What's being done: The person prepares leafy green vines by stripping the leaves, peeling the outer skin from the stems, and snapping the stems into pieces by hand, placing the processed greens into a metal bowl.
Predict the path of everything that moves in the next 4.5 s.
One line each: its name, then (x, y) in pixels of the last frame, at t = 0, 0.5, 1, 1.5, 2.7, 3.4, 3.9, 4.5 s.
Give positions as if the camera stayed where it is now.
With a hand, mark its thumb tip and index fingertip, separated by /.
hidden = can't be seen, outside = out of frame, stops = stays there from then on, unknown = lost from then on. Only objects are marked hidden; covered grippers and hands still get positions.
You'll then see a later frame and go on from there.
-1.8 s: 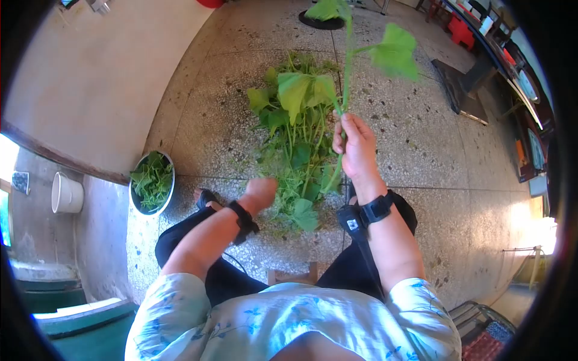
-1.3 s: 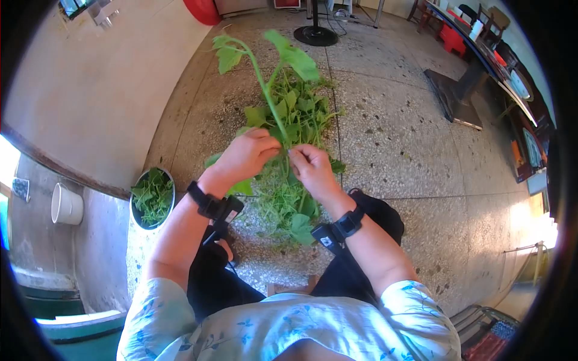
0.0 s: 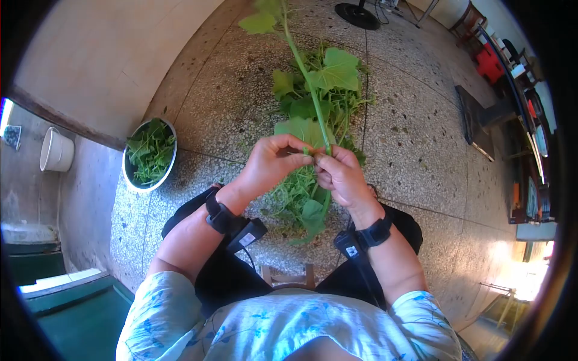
long green vine stem: (322, 122) (363, 134) (404, 136) (331, 144) (371, 149) (334, 148) (344, 149) (342, 169)
large green leaf with stalk: (303, 133) (300, 118) (262, 122) (303, 171) (292, 138) (260, 155) (295, 179) (251, 152)
smaller green leaf with stalk: (336, 70) (381, 92) (418, 103) (326, 83) (392, 118) (322, 81) (348, 104) (355, 134)
left hand: (303, 156)/(305, 148) (226, 107)/(234, 100) (214, 103)/(216, 95) (302, 162)/(306, 156) (230, 109)/(234, 108) (301, 164)/(310, 155) (283, 138)/(288, 134) (216, 103)/(222, 97)
right hand: (319, 156)/(318, 157) (355, 150)/(355, 150) (393, 144)/(390, 142) (328, 162)/(324, 165) (372, 151)/(372, 153) (330, 163)/(328, 168) (336, 162)/(335, 164) (336, 184)/(336, 183)

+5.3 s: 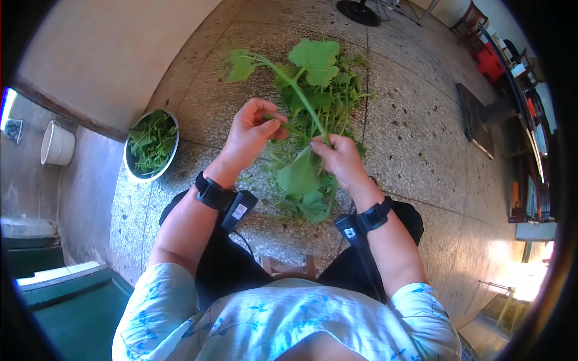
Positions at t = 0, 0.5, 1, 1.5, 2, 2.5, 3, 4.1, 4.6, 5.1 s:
long green vine stem: (321, 129) (304, 124) (283, 128) (290, 132) (332, 131) (360, 127) (328, 135) (315, 133) (326, 112) (318, 126)
large green leaf with stalk: (300, 173) (288, 183) (269, 187) (267, 186) (281, 177) (279, 209) stops
smaller green leaf with stalk: (316, 60) (316, 52) (280, 68) (290, 80) (333, 83) (378, 80) (241, 95) (270, 136) (297, 157) (265, 132)
left hand: (277, 120)/(278, 112) (283, 165)/(284, 160) (248, 147)/(244, 145) (179, 137)/(182, 136) (271, 153)/(276, 154) (279, 174)/(277, 163) (284, 116)/(291, 104) (247, 96)/(250, 98) (289, 134)/(293, 127) (298, 155)/(298, 149)
right hand: (312, 146)/(311, 145) (296, 146)/(296, 147) (284, 155)/(286, 157) (289, 153)/(290, 154) (327, 140)/(322, 143) (364, 127)/(348, 132) (337, 150)/(341, 152) (326, 150)/(334, 156) (317, 139)/(314, 143) (312, 152)/(310, 153)

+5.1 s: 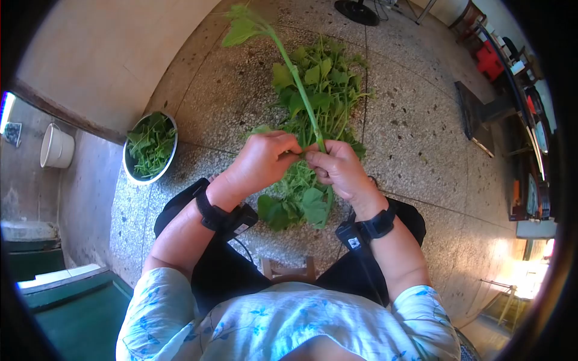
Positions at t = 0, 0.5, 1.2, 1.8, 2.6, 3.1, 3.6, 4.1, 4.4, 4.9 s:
long green vine stem: (315, 126) (310, 119) (330, 143) (309, 130) (328, 133) (331, 140) (296, 113) (278, 123) (283, 117) (315, 116)
smaller green leaf with stalk: (262, 134) (297, 151) (254, 112) (269, 178) (293, 154) (269, 140) (292, 148) (285, 163) (288, 163) (289, 141)
left hand: (295, 157)/(296, 150) (288, 144)/(288, 141) (215, 99)/(220, 98) (286, 158)/(288, 153) (273, 129)/(277, 128) (240, 113)/(245, 110) (282, 137)/(278, 129) (284, 139)/(277, 135) (286, 137)/(279, 134) (268, 129)/(264, 126)
right hand: (310, 154)/(308, 155) (309, 153)/(308, 155) (323, 166)/(323, 167) (300, 154)/(300, 158) (312, 154)/(316, 155) (313, 159)/(320, 163) (296, 149)/(300, 145) (292, 150)/(299, 149) (296, 146)/(302, 145) (300, 142)/(300, 145)

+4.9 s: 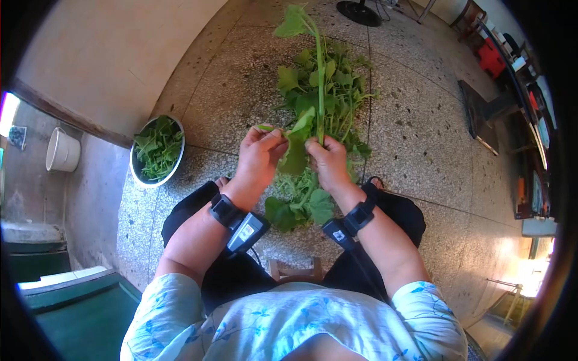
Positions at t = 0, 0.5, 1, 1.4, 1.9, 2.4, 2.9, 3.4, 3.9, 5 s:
long green vine stem: (322, 117) (349, 123) (309, 110) (324, 111) (334, 119) (321, 120) (310, 114) (301, 115) (304, 119) (305, 135)
smaller green leaf with stalk: (296, 143) (265, 127) (303, 149) (312, 151) (291, 133) (291, 172) (298, 175) (297, 174) (287, 179) (153, 147)
left hand: (275, 131)/(272, 128) (245, 118)/(240, 114) (296, 143)/(294, 138) (304, 139)/(302, 135) (276, 121)/(272, 117) (297, 139)/(294, 136) (302, 151)/(301, 147) (293, 154)/(295, 152) (291, 157)/(290, 155) (183, 146)/(181, 149)
right hand: (307, 143)/(307, 146) (335, 146)/(334, 145) (308, 146)/(307, 152) (315, 143)/(312, 147) (325, 141)/(326, 149) (317, 150)/(313, 150) (307, 148)/(306, 153) (305, 150)/(306, 156) (303, 152)/(304, 156) (311, 164)/(311, 164)

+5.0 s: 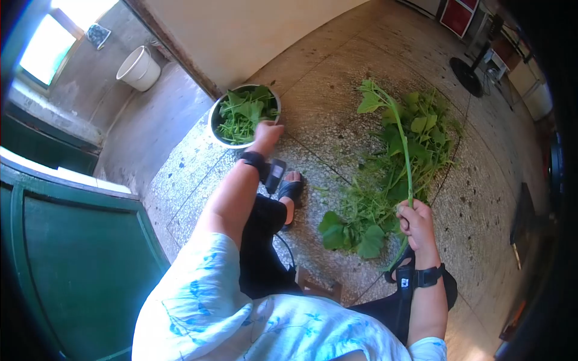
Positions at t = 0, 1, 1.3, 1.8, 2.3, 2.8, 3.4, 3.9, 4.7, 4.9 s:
long green vine stem: (409, 180) (463, 193) (421, 166) (407, 151) (400, 141) (395, 143) (424, 190) (427, 206) (410, 183) (403, 165)
left hand: (283, 127)/(278, 128) (407, 238)/(407, 231) (421, 200)/(417, 205) (410, 178)/(410, 182) (409, 164)/(407, 168) (412, 166)/(409, 177) (423, 193)/(417, 206) (428, 201)/(429, 201) (393, 145)/(400, 156) (379, 116)/(389, 126)
right hand: (402, 207)/(401, 207) (469, 187)/(459, 180) (445, 188)/(431, 179) (417, 202)/(408, 204) (417, 206)/(417, 199) (414, 214)/(410, 219) (425, 230)/(416, 226) (428, 213)/(420, 215) (431, 232)/(428, 244) (431, 299)/(431, 296)

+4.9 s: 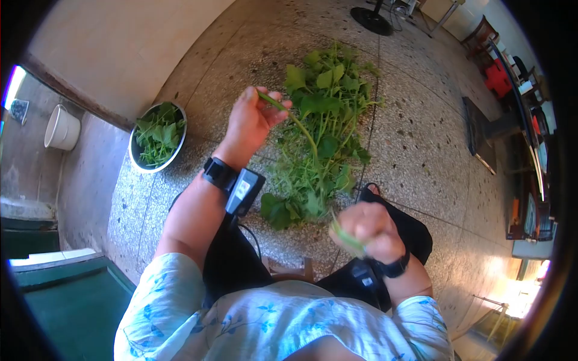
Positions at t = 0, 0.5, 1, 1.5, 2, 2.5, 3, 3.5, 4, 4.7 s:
long green vine stem: (296, 122) (327, 137) (328, 151) (326, 141) (315, 139) (303, 129) (320, 138) (303, 117) (302, 135) (311, 146)
left hand: (252, 86)/(266, 91) (317, 135)/(318, 133) (312, 152)/(320, 145) (312, 142)/(323, 134) (308, 127)/(313, 131) (285, 106)/(294, 114) (318, 131)/(321, 134) (306, 128)/(304, 130) (298, 123)/(302, 125) (305, 130)/(318, 126)
right hand: (367, 248)/(373, 242) (326, 170)/(331, 171) (348, 149)/(341, 158) (338, 150)/(328, 144) (325, 145)/(318, 141) (327, 142)/(321, 139) (313, 150)/(309, 150) (304, 141)/(300, 145) (310, 150)/(316, 155) (318, 155)/(317, 147)

